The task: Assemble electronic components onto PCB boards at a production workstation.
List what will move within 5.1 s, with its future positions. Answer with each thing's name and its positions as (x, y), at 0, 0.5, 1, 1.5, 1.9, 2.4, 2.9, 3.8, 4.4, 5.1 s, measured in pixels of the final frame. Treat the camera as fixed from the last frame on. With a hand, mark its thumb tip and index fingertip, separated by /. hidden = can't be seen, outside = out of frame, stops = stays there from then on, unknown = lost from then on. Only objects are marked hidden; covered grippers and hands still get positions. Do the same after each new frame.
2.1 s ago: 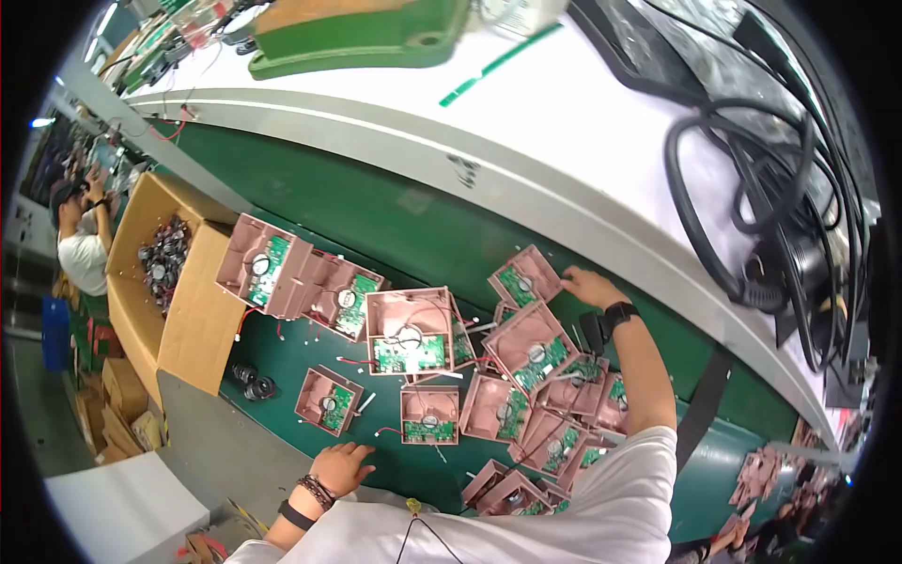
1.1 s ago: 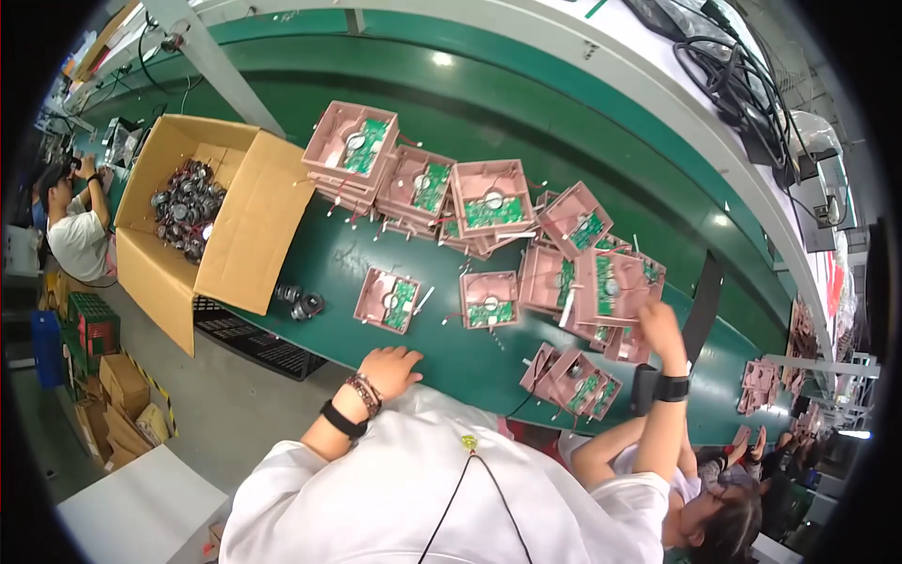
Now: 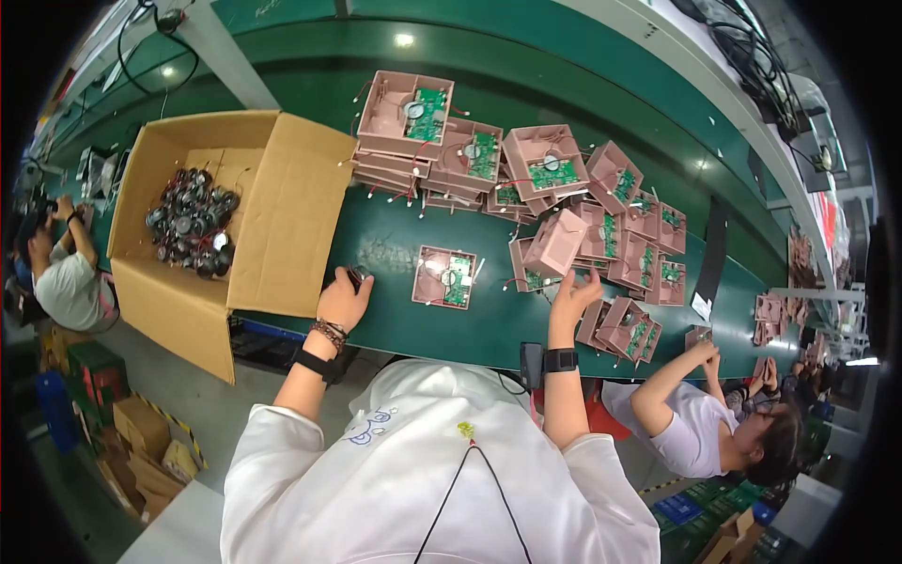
pink housing with circuit board: (557, 243) (561, 257) (512, 331) (524, 323) (524, 323) (501, 310) (504, 339) (512, 337) (502, 340) (502, 341)
small round speaker with wires: (354, 279) (448, 303) (446, 314) (500, 337) (536, 374) (610, 381) (568, 338) (516, 342) (504, 333) (499, 330)
left hand: (370, 285)/(352, 276) (457, 314)/(443, 292) (443, 304)/(456, 301) (489, 322)/(502, 331) (516, 315)/(524, 321) (523, 340)/(524, 337) (494, 325)/(478, 315) (506, 341)/(509, 325) (490, 350)/(480, 322) (490, 351)/(480, 323)
right hand: (567, 273)/(592, 271) (573, 274)/(605, 253) (534, 347)/(537, 324) (484, 354)/(497, 321) (513, 394)/(525, 357) (611, 394)/(600, 360) (554, 345)/(571, 314) (501, 358)/(512, 332) (504, 346)/(512, 324) (501, 344)/(507, 323)

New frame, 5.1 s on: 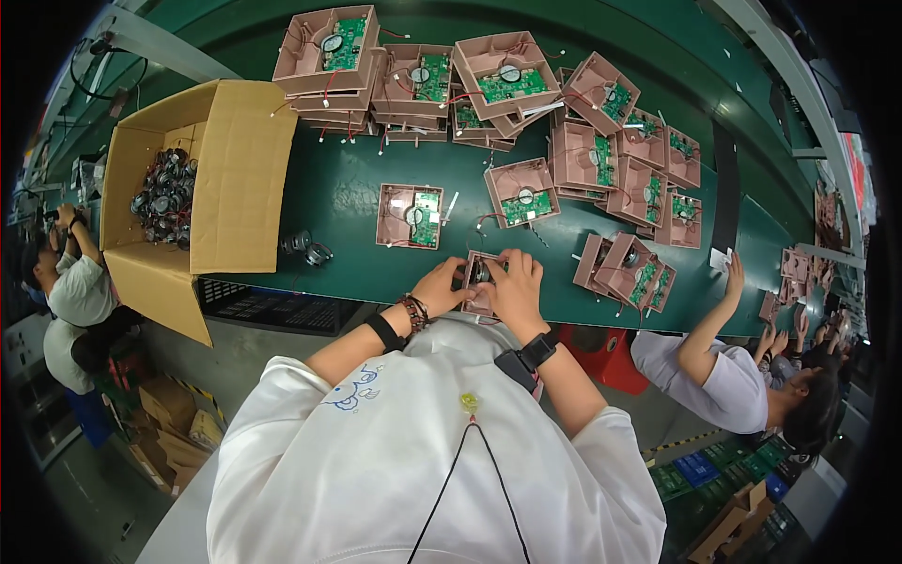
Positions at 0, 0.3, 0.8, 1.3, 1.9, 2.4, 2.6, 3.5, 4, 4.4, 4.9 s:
pink housing with circuit board: (485, 283) (482, 285) (484, 283) (493, 291) (493, 291) (491, 287) (492, 289) (493, 287) (503, 283) (562, 261) (609, 268)
pink housing with board and speaker: (630, 271) (630, 271) (630, 271) (630, 271) (630, 271) (630, 271) (630, 271) (630, 271) (630, 271) (629, 271) (664, 290)
small round speaker with wires: (481, 272) (477, 268) (480, 268) hidden hidden (487, 275) (487, 275) (487, 275) (487, 275) (550, 249) (603, 259)
left hand: (474, 295)/(463, 265) (475, 283)/(466, 254) (480, 267)/(477, 243) (494, 255)/(494, 252) (503, 258)/(497, 256) (483, 259)/(475, 245) (471, 277)/(461, 252) (475, 287)/(464, 271) (476, 280)/(468, 266) (532, 263)/(523, 247) (546, 280)/(556, 264)
right hand: (484, 288)/(489, 263) (484, 286)/(487, 263) (486, 279)/(491, 261) (505, 256)/(510, 236) (515, 259)/(516, 254) (514, 279)/(514, 275) (510, 280)/(512, 275) (510, 278)/(516, 273) (513, 276)/(530, 267) (637, 292)/(647, 286) (666, 297)/(681, 294)

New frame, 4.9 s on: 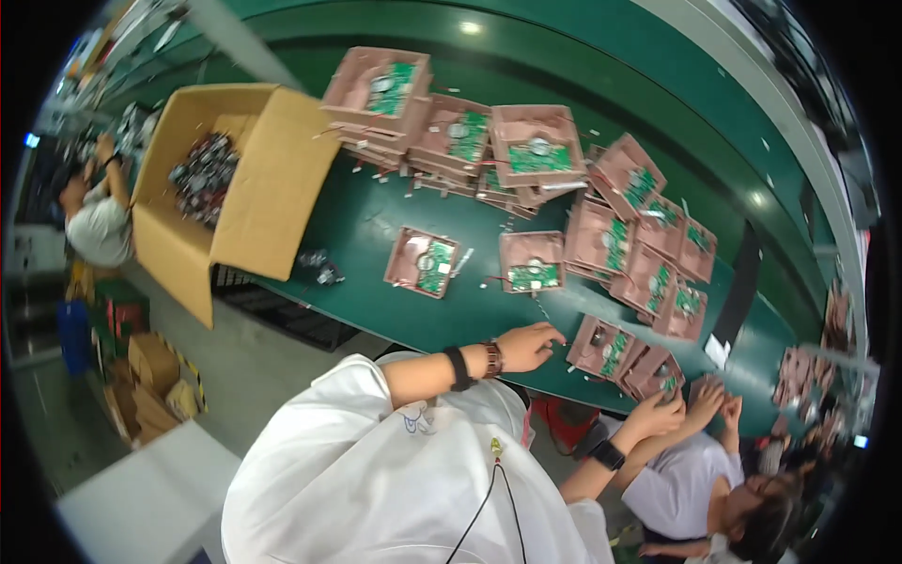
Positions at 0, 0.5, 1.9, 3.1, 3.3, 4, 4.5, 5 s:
pink housing with circuit board: (423, 262) (423, 262) (453, 293) (451, 307) stops
small round speaker with wires: (313, 262) (317, 264) (370, 295) (280, 290) (291, 295) (262, 304) (282, 304) (302, 286)
left hand: (539, 348)/(553, 335) (338, 286)/(328, 269) (365, 284)/(378, 267) (297, 269)/(310, 243) (303, 271)/(317, 246) (273, 278)/(290, 262) (302, 296)/(309, 270) (320, 287)/(324, 262)
right hand: (655, 383)/(671, 383) (460, 347)/(459, 322) (477, 318)/(483, 282) (393, 309)/(393, 281) (386, 312)/(386, 283) (344, 282)/(341, 277) (354, 271)/(354, 270) (352, 268)/(353, 269)

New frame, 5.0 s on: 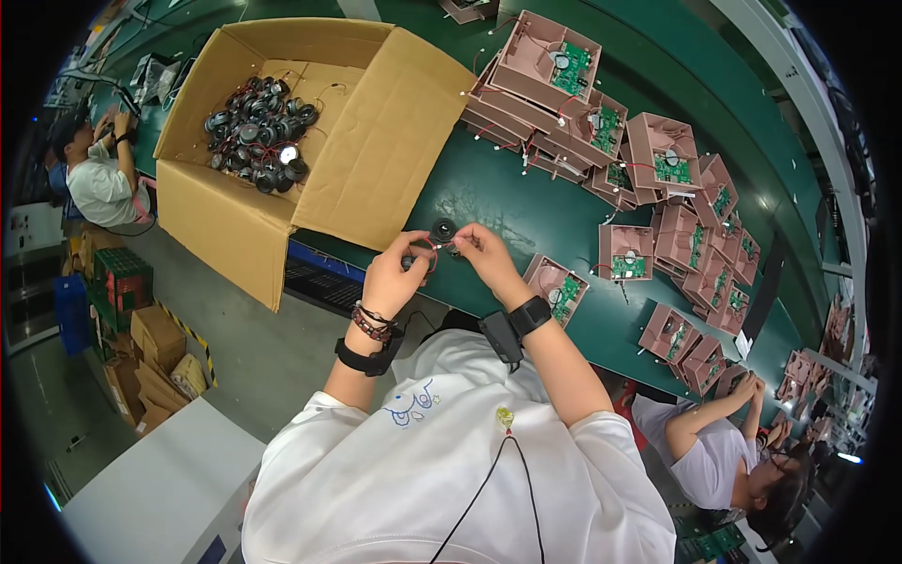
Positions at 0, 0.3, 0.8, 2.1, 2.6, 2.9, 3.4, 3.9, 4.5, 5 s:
pink housing with circuit board: (469, 7) (469, 7) (469, 7) (469, 7) (631, 38) (681, 60) (727, 88) (750, 242) (743, 247) (743, 247)
small round speaker with wires: (409, 261) (425, 270) (497, 281) (567, 280) (535, 285) (535, 284) (550, 291) (569, 301) (576, 303) (559, 348)
left hand: (421, 262)/(424, 234) (438, 275)/(450, 244) (507, 285)/(515, 233) (571, 263)/(573, 262) (549, 287)/(547, 289) (548, 284)/(546, 286) (568, 297)/(563, 295) (575, 293)/(581, 288) (581, 282)/(595, 278) (539, 288)/(530, 287)
right hand: (452, 242)/(452, 243) (444, 253)/(449, 250) (514, 330)/(520, 293) (694, 152)/(694, 122) (612, 84)/(618, 77) (609, 65)/(613, 61) (703, 118)/(698, 104) (737, 261)/(739, 248) (558, 322)/(581, 283) (554, 366)/(556, 332)

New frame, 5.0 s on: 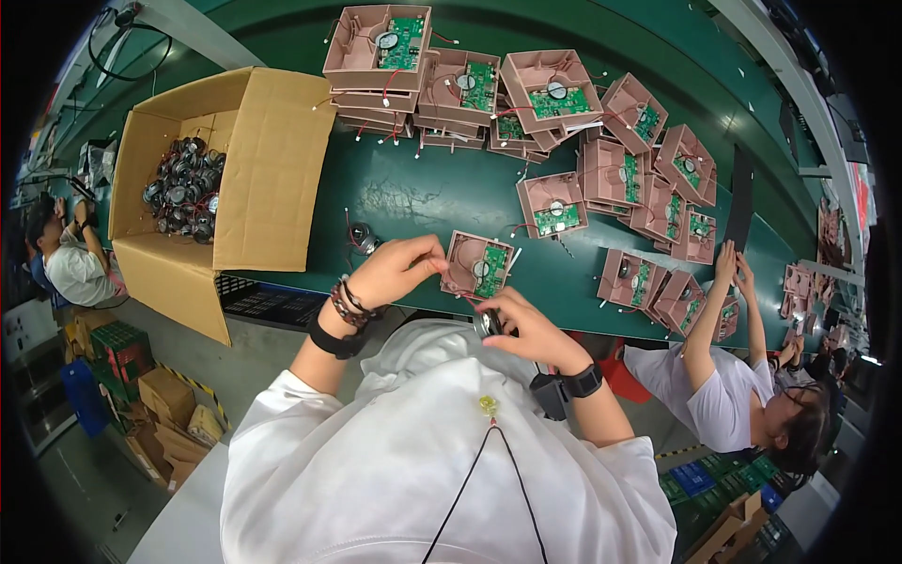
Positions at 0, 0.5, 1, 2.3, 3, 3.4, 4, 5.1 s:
small round speaker with wires: (489, 323) (524, 302) (492, 271) (483, 276) (480, 291) (479, 261) (468, 255) (463, 252)
left hand: (442, 268)/(437, 269) (459, 260)/(466, 243) (451, 290)/(451, 280) (468, 280)/(476, 254) (477, 298)/(474, 276) (455, 293)/(455, 280) (447, 282)/(441, 260) (456, 253)/(450, 235)
right hand: (488, 343)/(483, 307) (529, 316)/(521, 286) (493, 285)/(498, 255) (495, 252)/(474, 277) (481, 304)/(482, 281) (473, 278)/(486, 251) (470, 267)/(477, 246) (470, 263)/(475, 246)

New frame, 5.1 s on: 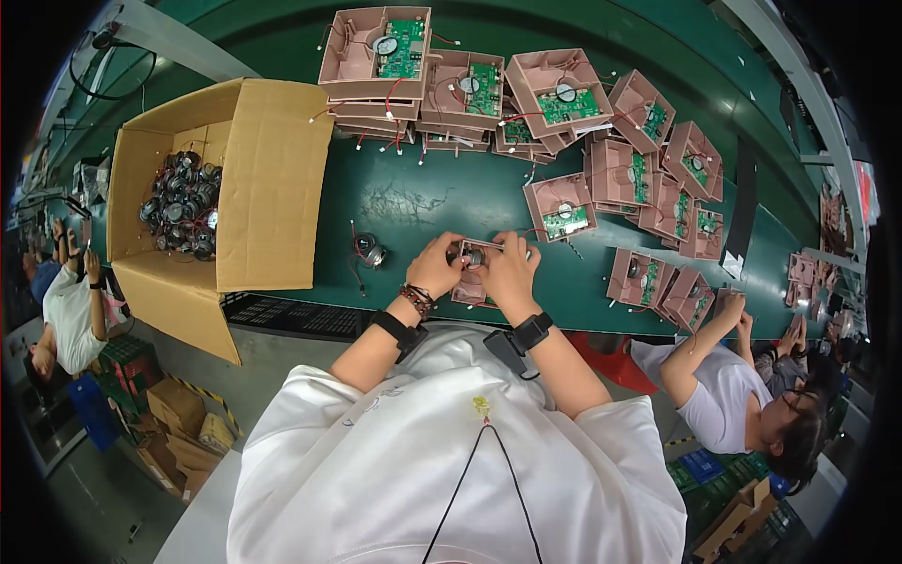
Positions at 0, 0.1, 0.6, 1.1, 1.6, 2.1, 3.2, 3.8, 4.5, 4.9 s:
left hand: (465, 259)/(459, 241) (467, 259)/(460, 241) (464, 258)/(456, 234) (467, 259)/(459, 238) (466, 253)/(452, 235) (452, 257)/(446, 249) (494, 259)/(491, 253) (491, 259)/(484, 260) (490, 258)/(483, 252) (457, 263)/(452, 249)
right hand: (480, 269)/(484, 252) (482, 268)/(487, 248) (484, 271)/(489, 247) (479, 273)/(482, 247) (483, 267)/(483, 252) (481, 268)/(472, 253) (494, 259)/(502, 251) (499, 262)/(498, 253) (501, 264)/(504, 258) (502, 266)/(505, 263)

